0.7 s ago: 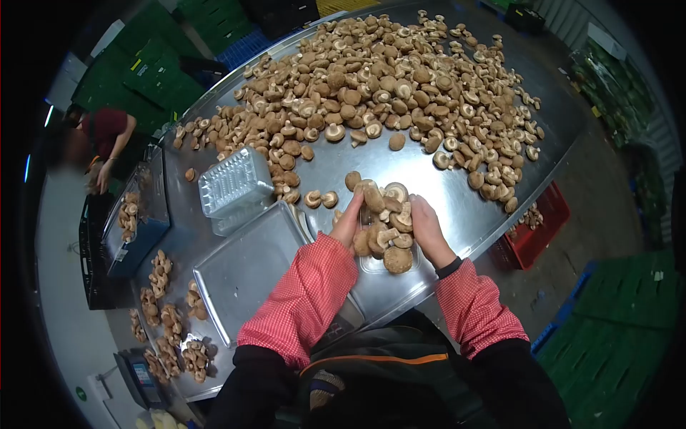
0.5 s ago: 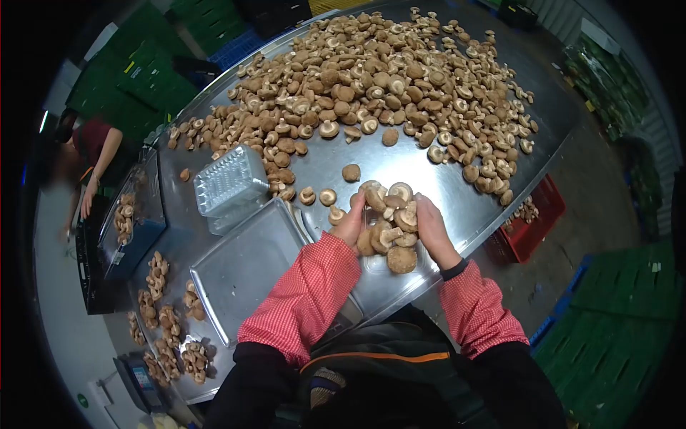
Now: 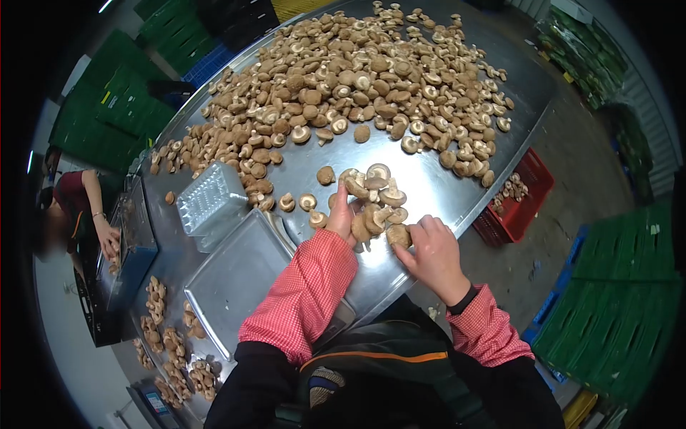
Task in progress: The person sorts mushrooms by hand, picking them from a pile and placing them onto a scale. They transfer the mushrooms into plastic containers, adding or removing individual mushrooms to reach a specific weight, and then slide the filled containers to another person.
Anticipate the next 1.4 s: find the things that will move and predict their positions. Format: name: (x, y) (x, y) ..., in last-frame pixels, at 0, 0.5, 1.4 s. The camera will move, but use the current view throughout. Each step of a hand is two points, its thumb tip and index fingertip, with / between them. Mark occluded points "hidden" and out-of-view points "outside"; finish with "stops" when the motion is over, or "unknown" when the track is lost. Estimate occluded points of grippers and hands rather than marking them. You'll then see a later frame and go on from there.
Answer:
clear plastic container of mushrooms: (372, 204) (402, 197) (364, 187)
large brown mushroom: (398, 236) (542, 191) hidden
left hand: (341, 181)/(365, 182) (371, 175)/(400, 181) (333, 167)/(360, 168)
right hand: (393, 252)/(414, 236) (538, 204)/(528, 202) (460, 196)/(455, 196)

